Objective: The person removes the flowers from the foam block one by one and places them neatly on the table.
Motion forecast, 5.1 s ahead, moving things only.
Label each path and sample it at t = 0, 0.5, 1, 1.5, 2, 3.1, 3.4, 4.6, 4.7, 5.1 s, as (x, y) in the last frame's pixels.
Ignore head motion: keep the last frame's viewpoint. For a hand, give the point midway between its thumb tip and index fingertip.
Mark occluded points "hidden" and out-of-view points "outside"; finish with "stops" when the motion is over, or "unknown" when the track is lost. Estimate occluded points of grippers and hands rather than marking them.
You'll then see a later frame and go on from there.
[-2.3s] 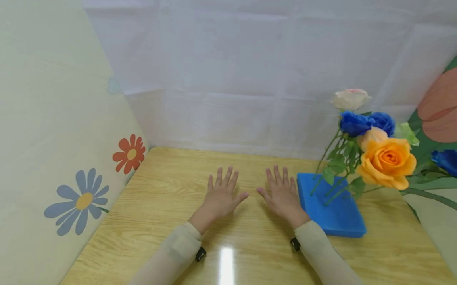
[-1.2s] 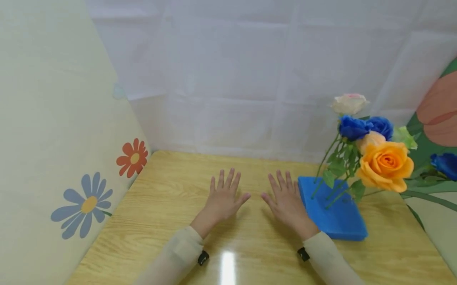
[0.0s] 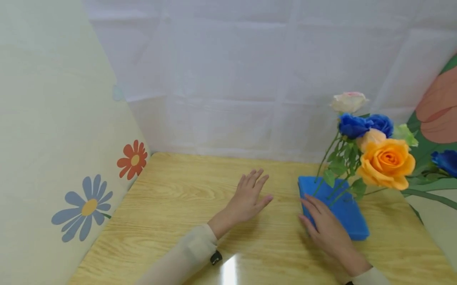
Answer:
left hand: (255, 184) (262, 186) (268, 185) (275, 185) (281, 185) (298, 180) (302, 180) stops
right hand: (285, 207) (309, 217) (328, 217) (336, 217) (336, 216) (331, 216) stops

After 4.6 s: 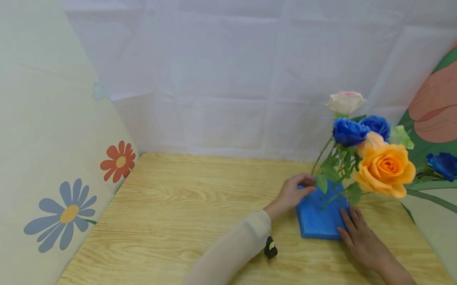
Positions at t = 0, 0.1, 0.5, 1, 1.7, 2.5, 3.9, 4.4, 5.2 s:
blue artificial rose: (348, 133) (345, 133) (344, 132) (345, 132) (323, 100) (306, 109) (283, 138) (281, 147) (279, 154)
left hand: (300, 184) (299, 183) (298, 182) (298, 181) (294, 169) (281, 176) (268, 192) (267, 197) (267, 199)

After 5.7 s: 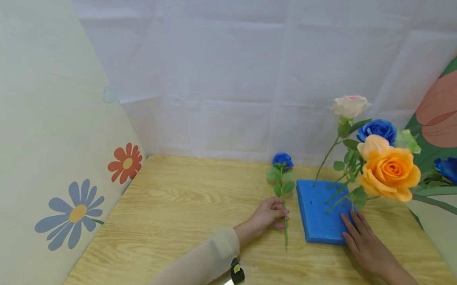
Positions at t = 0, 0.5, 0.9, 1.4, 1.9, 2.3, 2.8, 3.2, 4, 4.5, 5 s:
left hand: (271, 205) (273, 208) (272, 211) (276, 211) (281, 208) (288, 205) (300, 203) (311, 202) (322, 202) stops

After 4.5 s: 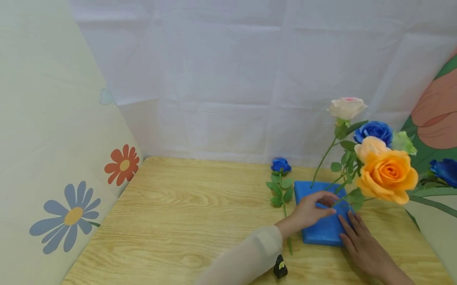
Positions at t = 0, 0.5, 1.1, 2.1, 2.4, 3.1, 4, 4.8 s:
orange artificial rose: (387, 177) (385, 175) (366, 153) (320, 105) (317, 105) (301, 108) (272, 121) (267, 130)
left hand: (321, 203) (321, 201) (320, 194) (302, 184) (298, 184) (284, 184) (263, 190) (258, 195)

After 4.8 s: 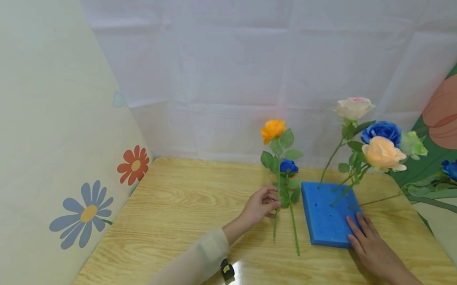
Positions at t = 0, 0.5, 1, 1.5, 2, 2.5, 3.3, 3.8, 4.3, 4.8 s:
orange artificial rose: (273, 131) (268, 137) (265, 144) (264, 150) (263, 155) (260, 164) (263, 164) stops
left hand: (264, 195) (260, 198) (259, 201) (259, 205) (259, 208) (259, 213) (258, 215) (260, 216) (260, 214) (269, 206)

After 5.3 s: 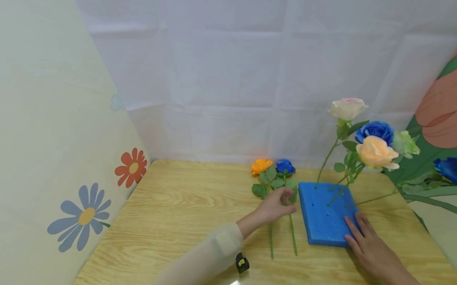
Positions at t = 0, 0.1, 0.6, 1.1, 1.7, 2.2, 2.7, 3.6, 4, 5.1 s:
peach artificial rose: (376, 153) (376, 153) (376, 153) (376, 153) (376, 153) (376, 153) (376, 153) (376, 153) (379, 146) (351, 127)
left hand: (280, 199) (282, 198) (291, 194) (300, 189) (310, 191) (320, 191) (324, 191) (324, 191) (326, 187) (309, 184)

